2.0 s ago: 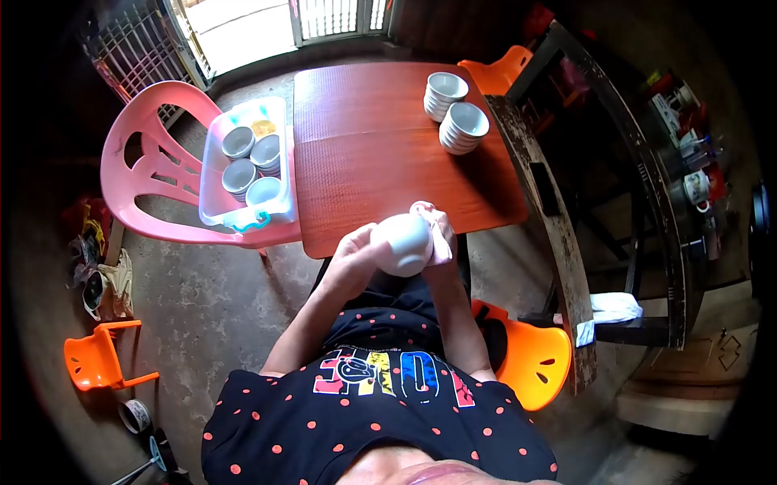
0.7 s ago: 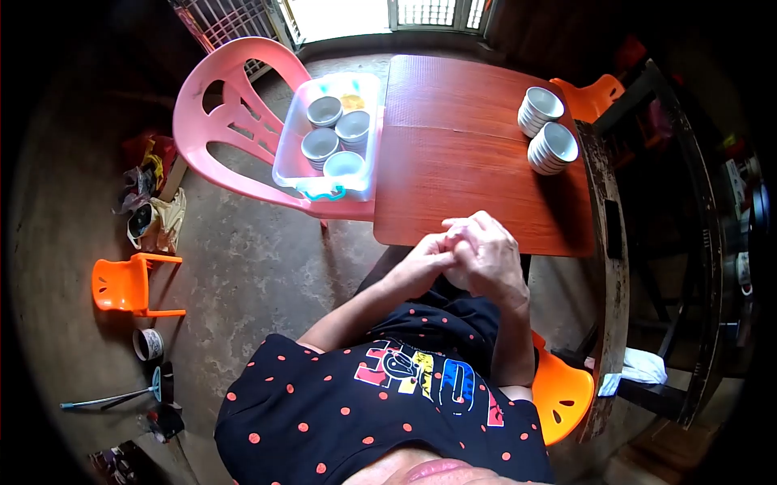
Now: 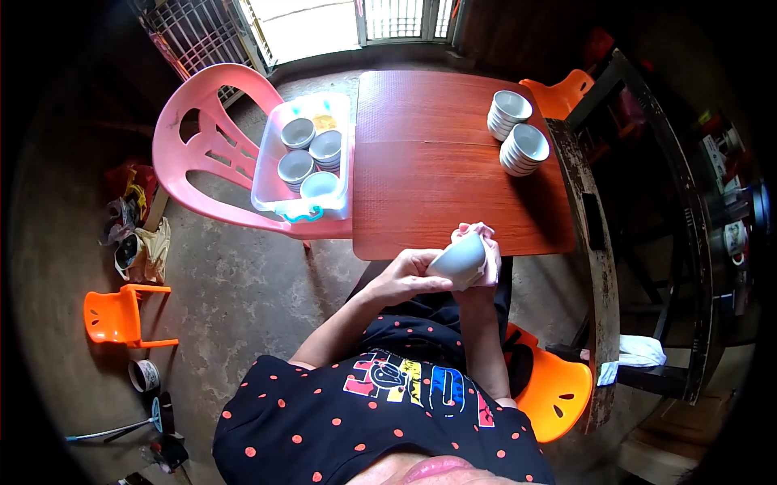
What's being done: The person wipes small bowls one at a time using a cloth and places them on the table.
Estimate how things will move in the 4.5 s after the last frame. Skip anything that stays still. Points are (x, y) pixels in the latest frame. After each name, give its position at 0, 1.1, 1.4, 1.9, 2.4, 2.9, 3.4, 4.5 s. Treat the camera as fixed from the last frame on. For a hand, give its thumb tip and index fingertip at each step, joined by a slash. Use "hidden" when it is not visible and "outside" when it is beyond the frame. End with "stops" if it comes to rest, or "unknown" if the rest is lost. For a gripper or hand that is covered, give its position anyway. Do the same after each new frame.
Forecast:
small white ceramic bowl: (460, 261) (468, 268) (449, 274) (455, 303) (447, 293) (440, 284) (441, 271) hidden
pale pink cloth: (484, 251) (492, 258) (470, 262) (443, 272) (437, 260) (452, 276) (453, 262) (423, 257)
left hand: (449, 286)/(461, 264) (454, 303)/(460, 291) (432, 288)/(453, 257) (433, 309)/(460, 266) (454, 304)/(460, 281) (441, 308)/(444, 298) (452, 292)/(459, 276) (440, 299)/(448, 271)
right hand: (483, 234)/(471, 229) (487, 235)/(477, 240) (471, 258)/(450, 249) (451, 271)/(433, 261) (447, 266)/(431, 252) (442, 263)/(433, 246) (456, 237)/(438, 231) (429, 263)/(424, 252)

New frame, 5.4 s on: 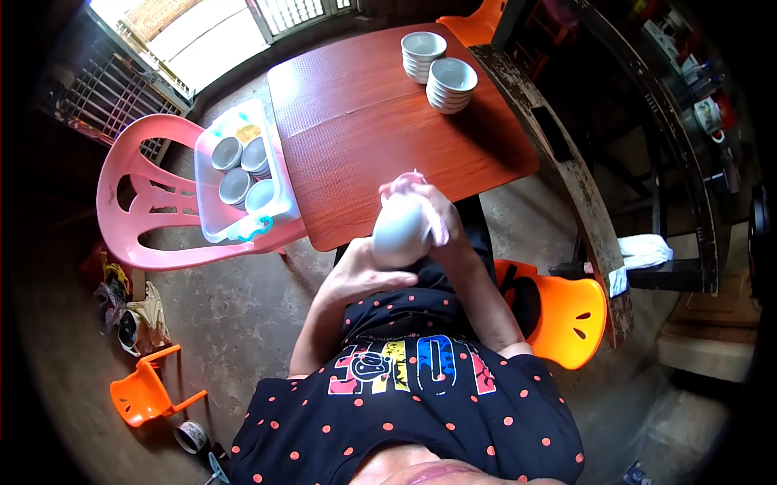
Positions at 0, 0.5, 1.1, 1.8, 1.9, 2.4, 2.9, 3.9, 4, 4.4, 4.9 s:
small white ceramic bowl: (399, 230) (399, 236) (385, 258) (374, 228) (372, 218) (366, 210) (360, 224) (383, 219) (381, 237) (378, 221) (357, 220)
pale pink cloth: (421, 204) (408, 204) (376, 230) (404, 208) (411, 214) (410, 206) (394, 242) (417, 198) (399, 202) (409, 197) (385, 235)
left hand: (411, 273)/(411, 253) (409, 266)/(410, 251) (360, 240)/(388, 211) (354, 242)/(374, 207) (357, 238)/(372, 203) (363, 240)/(370, 204) (323, 234)/(357, 205) (383, 260)/(385, 222) (374, 264)/(387, 232) (366, 249)/(379, 215) (319, 218)/(349, 201)
right hand: (414, 196)/(393, 191) (401, 202)/(384, 205) (372, 234)/(361, 223) (397, 215)/(380, 202) (410, 208)/(387, 194) (408, 205)/(396, 180) (385, 249)/(377, 214) (401, 202)/(396, 177) (390, 210)/(378, 202) (401, 205)/(384, 186) (374, 235)/(369, 204)

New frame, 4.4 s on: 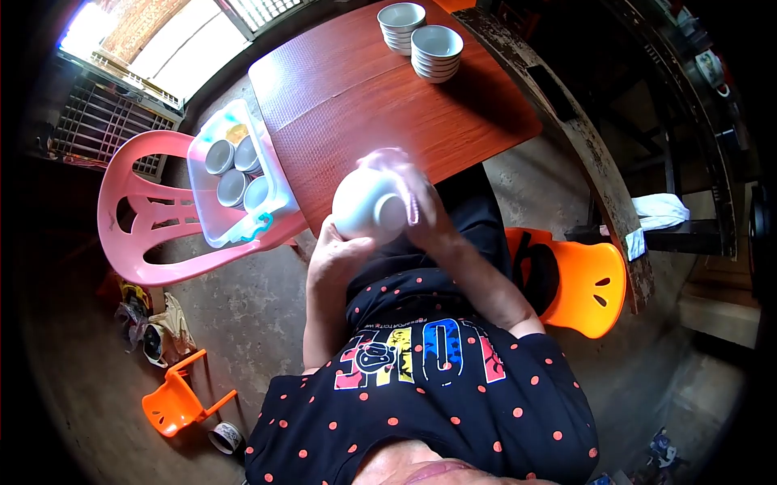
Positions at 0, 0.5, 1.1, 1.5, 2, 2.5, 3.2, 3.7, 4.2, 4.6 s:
small white ceramic bowl: (368, 206) (345, 209) (379, 207) (378, 197) (347, 192) (356, 202) (351, 206) (337, 235) (341, 203) (343, 179)
pale pink cloth: (398, 177) (373, 222) (394, 171) (401, 163) (398, 193) (381, 187) (377, 233) (361, 230) (377, 223) (374, 207)
left hand: (358, 238)/(370, 199) (309, 211)/(337, 189) (367, 230)/(380, 201) (380, 233)/(384, 208) (332, 205)/(341, 176) (340, 208)/(358, 178) (335, 201)/(355, 182) (315, 207)/(354, 201) (334, 191)/(340, 165) (329, 163)/(340, 153)
right hand: (389, 186)/(371, 168) (361, 224)/(352, 191) (389, 169)/(368, 172) (393, 174)/(376, 162) (404, 193)/(392, 169) (387, 196)/(381, 165) (377, 236)/(369, 229) (354, 250)/(341, 239) (375, 222)/(361, 207) (367, 228)/(361, 218)

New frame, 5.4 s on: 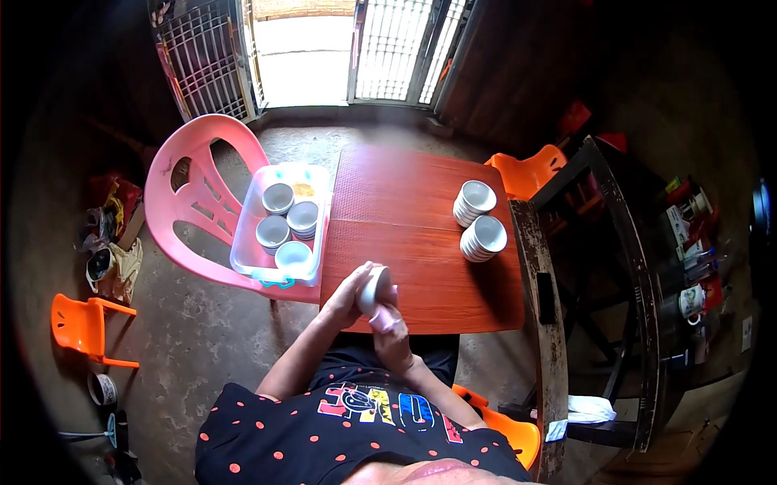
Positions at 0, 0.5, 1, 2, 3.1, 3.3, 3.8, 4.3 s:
small white ceramic bowl: (374, 289) (389, 291) (392, 289) (379, 309) (382, 293) (392, 287) (385, 290) (382, 303)
pale pink cloth: (382, 318) (405, 318) (412, 318) (384, 324) (393, 321) (398, 310) (391, 322) (379, 320)
left hand: (372, 268)/(383, 268) (393, 297)/(383, 265) (396, 298)/(389, 268) (380, 281)/(397, 291) (378, 276)/(388, 268) (387, 287)/(391, 267) (384, 281)/(390, 267) (377, 276)/(400, 291)
right hand: (374, 320)/(376, 308) (393, 319)/(386, 321) (399, 319)/(393, 325) (385, 340)/(376, 329) (381, 323)/(380, 311) (383, 321)/(383, 313) (377, 321)/(374, 313) (381, 327)/(378, 325)

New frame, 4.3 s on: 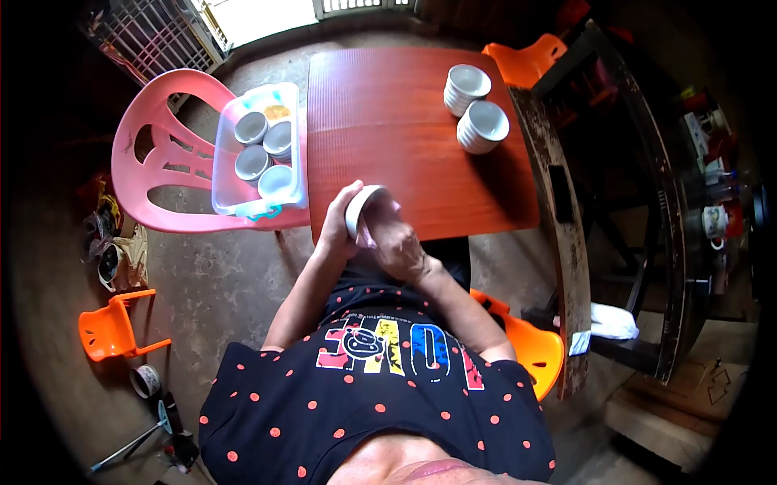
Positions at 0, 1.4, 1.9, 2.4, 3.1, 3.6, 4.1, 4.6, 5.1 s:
small white ceramic bowl: (367, 212) (374, 199) (361, 211) (365, 216) (376, 204) (385, 204) (392, 209) (395, 200) (395, 201)
pale pink cloth: (369, 232) (382, 238) (363, 240) (380, 224) (399, 208) (412, 204) (428, 207) (431, 211) (427, 222)
left hand: (356, 182)/(386, 195) (362, 190)/(372, 175) (351, 184)/(368, 181) (361, 184)/(381, 197) (373, 195)/(372, 177) (390, 209)/(382, 178) (390, 236)/(385, 181) (372, 206)/(381, 178) (379, 197)/(391, 180)
right hand: (372, 240)/(368, 238) (371, 235)/(367, 228) (363, 242)/(353, 225) (371, 242)/(360, 226) (401, 209)/(381, 209) (397, 214)/(387, 215) (411, 226)/(399, 233) (411, 229)/(400, 229) (416, 223)/(406, 218)

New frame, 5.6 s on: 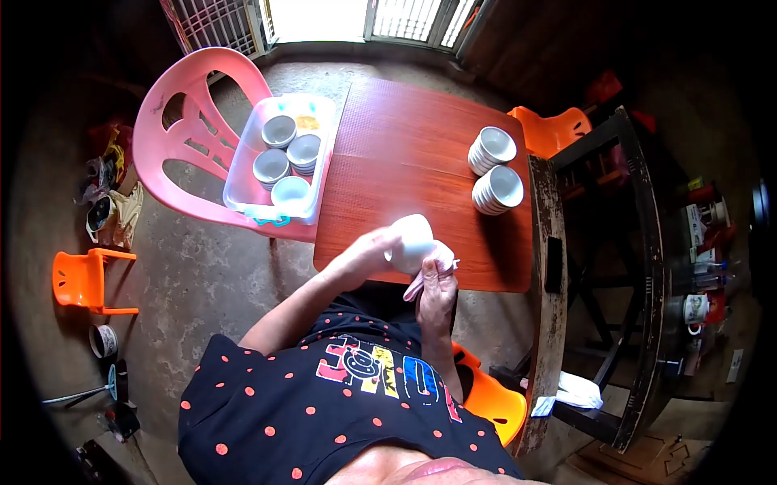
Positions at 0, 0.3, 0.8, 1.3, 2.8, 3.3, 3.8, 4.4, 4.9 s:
small white ceramic bowl: (410, 242) (415, 255) (413, 248) (421, 275) hidden (421, 266) (418, 278) (396, 247) (394, 254)
pale pink cloth: (437, 262) (440, 257) (475, 248) (437, 252) (449, 261) (440, 270) (440, 262) (442, 265) (440, 268)
left hand: (401, 240)/(405, 224) (402, 285)/(423, 232) (399, 259)/(413, 242) (412, 301)/(422, 287) (400, 264)/(415, 254) (418, 296)/(423, 286) (418, 286)/(424, 274) (381, 240)/(392, 229) (378, 243)/(391, 234)
right hand: (431, 261)/(421, 252) (438, 250)/(427, 243) (478, 255)/(471, 244) (437, 239)/(411, 241) (408, 272)/(409, 252) (447, 251)/(427, 241) (441, 259)/(425, 242) (439, 267)/(435, 253) (451, 267)/(443, 262)

